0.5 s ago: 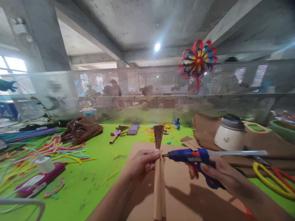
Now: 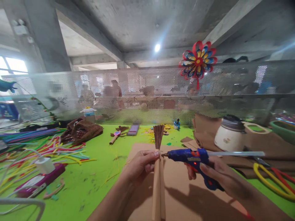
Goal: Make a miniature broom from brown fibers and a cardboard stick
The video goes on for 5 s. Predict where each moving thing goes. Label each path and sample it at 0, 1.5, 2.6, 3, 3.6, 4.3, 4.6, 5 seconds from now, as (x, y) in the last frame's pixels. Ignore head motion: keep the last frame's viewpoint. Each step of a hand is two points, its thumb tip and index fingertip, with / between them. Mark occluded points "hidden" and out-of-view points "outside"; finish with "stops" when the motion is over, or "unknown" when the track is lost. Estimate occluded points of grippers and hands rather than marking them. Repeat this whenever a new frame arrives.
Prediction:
blue hot glue gun: (191, 159) (190, 165) (190, 163) (190, 167) (191, 172) (191, 178) (189, 170) (191, 181)
right hand: (199, 165)/(195, 178) (201, 174)/(198, 187) (199, 170)/(197, 181) (201, 176)/(198, 187) (203, 181)/(198, 192) (203, 195)/(199, 194) (199, 183)/(197, 187) (203, 196)/(200, 197)

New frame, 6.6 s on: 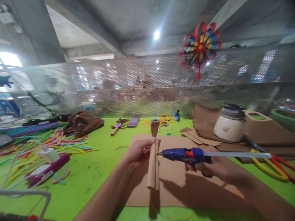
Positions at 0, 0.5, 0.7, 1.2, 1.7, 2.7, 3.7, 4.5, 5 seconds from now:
miniature broom with brown bristles and cardboard handle: (153, 153) (157, 152) (157, 153) (157, 155) (156, 155) (154, 153) (154, 154) (156, 148) (156, 146)
blue hot glue gun: (186, 157) (186, 151) (186, 149) (186, 151) (186, 154) hidden (185, 160) (181, 149) (180, 148)
left hand: (156, 141)/(158, 143) (159, 140)/(161, 146) (159, 141)/(161, 146) (159, 141)/(162, 147) (159, 143)/(164, 148) (157, 140)/(159, 147) (158, 142)/(158, 146) (158, 139)/(158, 143) (157, 140)/(156, 140)
right hand: (193, 167)/(192, 171) (192, 159)/(191, 165) (191, 158)/(190, 164) (193, 159)/(191, 165) (192, 161)/(191, 167) unknown

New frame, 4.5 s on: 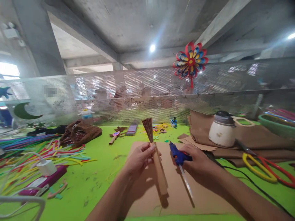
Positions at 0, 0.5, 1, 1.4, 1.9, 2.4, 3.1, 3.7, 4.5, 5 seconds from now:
left hand: (157, 147)/(157, 150) (156, 147)/(155, 148) (155, 146)/(154, 146) (155, 147)/(154, 145) (155, 147)/(154, 146) (155, 146)/(154, 145) (157, 146)/(157, 146) (158, 147)/(157, 149) stops
right hand: (183, 161)/(179, 158) (174, 158)/(169, 154) (158, 162)/(156, 168) (159, 164)/(157, 168) (159, 165)/(157, 171) (156, 168)/(157, 172) (158, 167)/(157, 172) (158, 168)/(157, 173) (158, 169)/(157, 173) (158, 169)/(155, 172)

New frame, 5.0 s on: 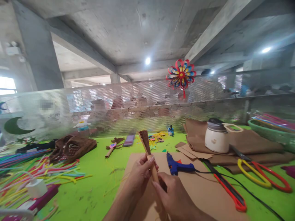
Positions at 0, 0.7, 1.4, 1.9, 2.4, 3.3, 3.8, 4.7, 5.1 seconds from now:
left hand: (154, 158)/(154, 161) (154, 159)/(154, 160) (155, 159)/(155, 162) (157, 160)/(157, 163) (158, 163)/(158, 162) (153, 160)/(156, 157) (155, 160)/(156, 158) (157, 161)/(156, 158) (158, 164)/(157, 164)
right hand: (156, 182)/(154, 186) (156, 183)/(155, 187) (157, 182)/(155, 187) (156, 178)/(156, 184) (158, 178)/(157, 184) (160, 179)/(157, 182) (159, 179)/(157, 184) (156, 179)/(159, 189) (156, 179)/(160, 190)

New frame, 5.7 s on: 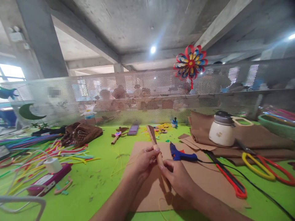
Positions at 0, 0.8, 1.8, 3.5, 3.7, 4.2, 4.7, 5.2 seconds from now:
miniature broom with brown bristles and cardboard handle: (159, 158) (159, 154) (157, 153) (153, 151) (151, 150) stops
left hand: (161, 150)/(159, 152) (162, 150)/(161, 149) (157, 147)/(158, 145) (152, 142)/(154, 142) (149, 142)/(151, 142) (152, 142)/(152, 143) (154, 143)/(152, 146) (154, 143)/(151, 146)
right hand: (157, 164)/(160, 173) (158, 160)/(159, 170) (160, 168)/(160, 173) (159, 165)/(158, 170) (161, 166)/(159, 163) (160, 167)/(157, 172) (159, 169)/(157, 173) (153, 166)/(159, 175)

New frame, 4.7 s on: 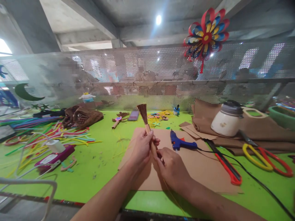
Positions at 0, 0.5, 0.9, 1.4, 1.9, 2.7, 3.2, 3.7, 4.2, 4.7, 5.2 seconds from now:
left hand: (154, 131)/(152, 134) (154, 131)/(151, 134) (155, 133)/(154, 134) (162, 137)/(160, 139) (157, 136)/(158, 134) (158, 136)/(158, 133) (158, 134)/(159, 130) (161, 135)/(159, 133) (158, 134)/(156, 134) (155, 134)/(152, 135) (153, 134)/(150, 137)
right hand: (158, 156)/(156, 158) (152, 153)/(158, 161) (153, 154)/(158, 163) (157, 150)/(159, 161) (157, 148)/(159, 161) (158, 150)/(158, 159) (156, 151)/(158, 159) (157, 146)/(154, 153) (156, 146)/(155, 155) (157, 154)/(155, 153) (156, 157)/(152, 156)

